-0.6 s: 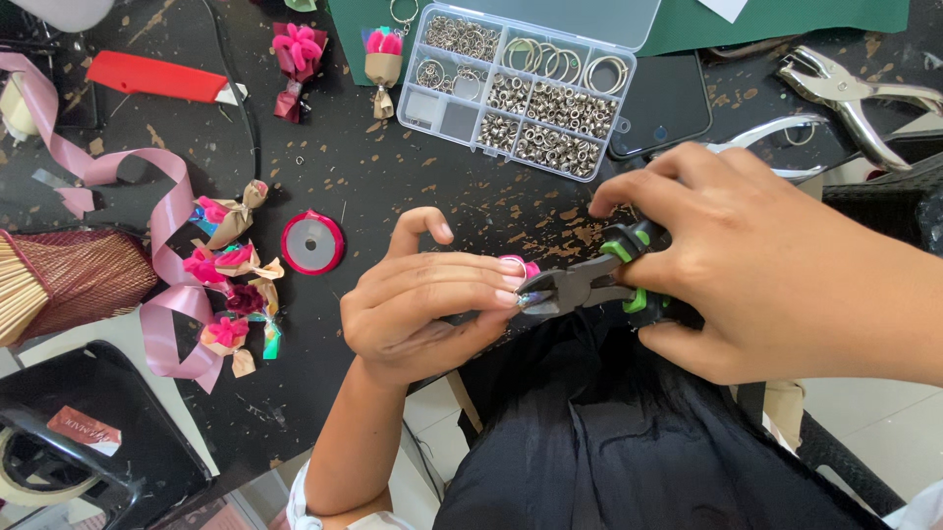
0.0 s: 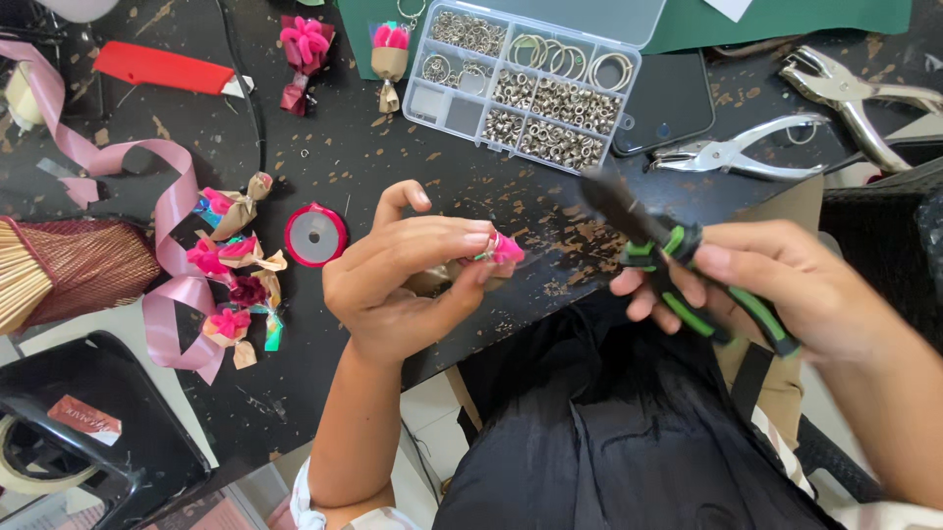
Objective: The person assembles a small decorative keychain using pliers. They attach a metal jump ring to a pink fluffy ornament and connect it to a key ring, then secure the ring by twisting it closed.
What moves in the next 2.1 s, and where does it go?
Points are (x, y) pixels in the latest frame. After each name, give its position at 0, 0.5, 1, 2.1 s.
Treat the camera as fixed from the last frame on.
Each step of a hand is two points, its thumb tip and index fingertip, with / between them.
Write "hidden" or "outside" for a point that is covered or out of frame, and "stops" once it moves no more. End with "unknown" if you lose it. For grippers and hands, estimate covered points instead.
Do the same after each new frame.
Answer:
green and black pliers: (666, 250) (595, 235) (579, 212) (579, 212)
pink fluffy mini bouquet ornament: (492, 255) (505, 252) (517, 255) (524, 270)
left hand: (487, 251)/(480, 247) (496, 239)/(494, 248) (513, 247)/(509, 255) (516, 254)/(515, 256)
right hand: (698, 258)/(681, 307) (607, 257)/(622, 246) (545, 261)/(562, 215) (536, 252)/(540, 247)

